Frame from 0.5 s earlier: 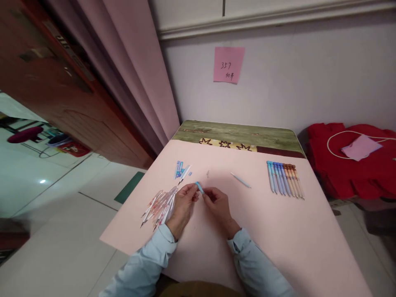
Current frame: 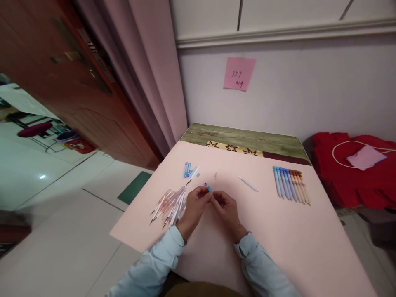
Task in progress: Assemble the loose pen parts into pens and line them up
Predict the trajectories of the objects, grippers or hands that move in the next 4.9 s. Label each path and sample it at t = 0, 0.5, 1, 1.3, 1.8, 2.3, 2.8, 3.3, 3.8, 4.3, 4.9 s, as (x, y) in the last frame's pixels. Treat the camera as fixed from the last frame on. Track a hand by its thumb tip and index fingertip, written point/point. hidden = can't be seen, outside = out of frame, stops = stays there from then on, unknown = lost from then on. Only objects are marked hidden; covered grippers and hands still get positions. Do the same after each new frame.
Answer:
turquoise pen upper barrel: (209, 190) (221, 193) (222, 191) (222, 190) (222, 189) (220, 190) (212, 195) (227, 185) (229, 191) (232, 195) hidden
left hand: (213, 193)/(211, 192) (175, 178)/(173, 179) (185, 173)/(186, 172) (185, 173)/(186, 173) (193, 181)/(194, 181) (218, 190)/(216, 185) (214, 193)/(213, 194) (227, 186)/(225, 184) (229, 192)/(228, 189) (235, 197)/(235, 195) (237, 200)/(234, 196)
right hand: (211, 199)/(210, 195) (222, 198)/(222, 195) (222, 197)/(222, 195) (223, 196)/(221, 195) (224, 196)/(220, 192) (222, 197)/(219, 191) (225, 195)/(223, 191) (243, 200)/(240, 199) (245, 197)/(244, 195) (218, 178)/(220, 178) (217, 179)/(220, 180)

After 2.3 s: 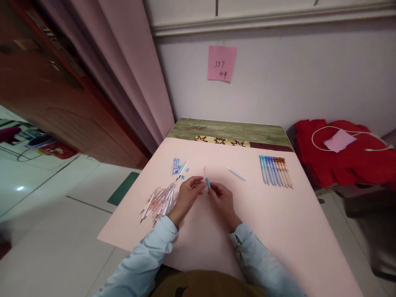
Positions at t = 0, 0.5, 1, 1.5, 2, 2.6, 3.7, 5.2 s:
turquoise pen upper barrel: (208, 184) (200, 189) (215, 178) (216, 183) (220, 187) hidden (222, 182) (214, 182)
left hand: (206, 184)/(204, 179) (202, 187)/(201, 188) (215, 179)/(213, 177) (217, 184)/(215, 182) (223, 189)/(223, 187) (224, 191)/(222, 188) (223, 187)/(221, 182) (215, 188)/(215, 180)
right hand: (210, 190)/(207, 185) (213, 188)/(211, 184) (230, 191)/(229, 190) (232, 188)/(231, 186) (207, 172)/(208, 172) (206, 173)/(209, 174) (226, 189)/(228, 188) (222, 192)/(224, 191)

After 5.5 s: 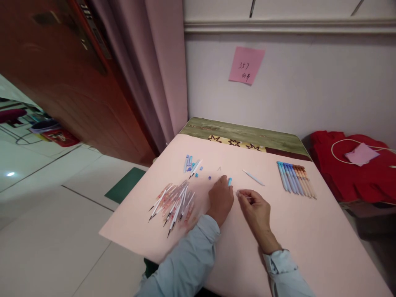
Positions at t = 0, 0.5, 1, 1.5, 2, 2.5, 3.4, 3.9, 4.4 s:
turquoise pen upper barrel: (230, 182) (221, 176) (219, 178) stops
periwinkle pen upper barrel: hidden hidden hidden hidden hidden (188, 164) (220, 176) (227, 171) (226, 172)
left hand: (229, 188)/(228, 181) (222, 181)/(221, 177) (224, 182)/(222, 179) (183, 155)/(182, 155) (189, 161)/(186, 158) (191, 162)/(187, 158) (222, 169)/(219, 171) (212, 164)/(210, 164) (203, 168)/(202, 167)
right hand: (240, 193)/(240, 193) (239, 187)/(238, 189) (231, 179)/(228, 180) (230, 179)/(226, 181) (229, 178)/(226, 181) (229, 178)/(225, 180) (223, 181)/(223, 175) (228, 178)/(226, 177) (228, 178)/(226, 176)

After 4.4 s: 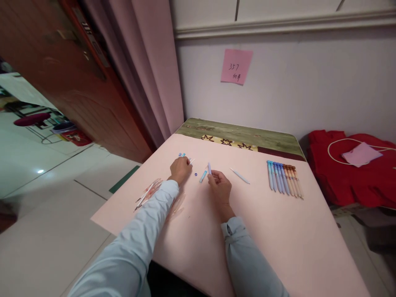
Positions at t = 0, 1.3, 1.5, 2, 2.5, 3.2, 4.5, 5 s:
periwinkle pen upper barrel: (209, 169) (218, 164) (219, 164) (218, 164) (216, 164) (213, 166) stops
left hand: (190, 166)/(190, 165) (212, 160)/(215, 157) (212, 161)/(215, 158) (215, 160)/(212, 160) (216, 161)/(215, 163) (213, 160)/(213, 160) (176, 135)/(174, 134) unknown
right hand: (210, 175)/(210, 173) (225, 167)/(224, 166) (226, 167)/(224, 166) (221, 167)/(224, 164) (217, 167)/(218, 168) (215, 169)/(214, 169) stops

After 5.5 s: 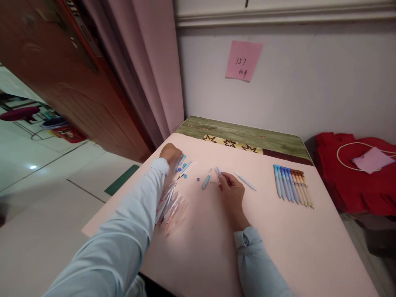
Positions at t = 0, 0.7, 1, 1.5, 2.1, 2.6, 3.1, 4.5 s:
small pale blue pen plunger: hidden (213, 160) (214, 163) (214, 163) (216, 165) (218, 164) (221, 164) hidden

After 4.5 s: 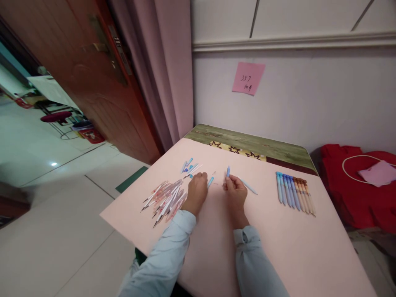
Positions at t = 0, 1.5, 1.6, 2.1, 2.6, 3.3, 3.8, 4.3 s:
periwinkle pen upper barrel: (228, 173) (241, 171) (241, 172) (239, 171) (221, 174) (220, 171) (221, 172) (223, 173)
left hand: (205, 180)/(207, 181) (245, 202)/(254, 196) (249, 207)/(258, 205) (234, 182)/(236, 179) (211, 163)/(211, 163) (214, 163)/(214, 166) (216, 164)/(216, 167) (219, 166)/(219, 168)
right hand: (227, 177)/(227, 177) (238, 176)/(239, 176) (239, 175)/(239, 176) (235, 175)/(237, 176) (221, 177)/(222, 177) stops

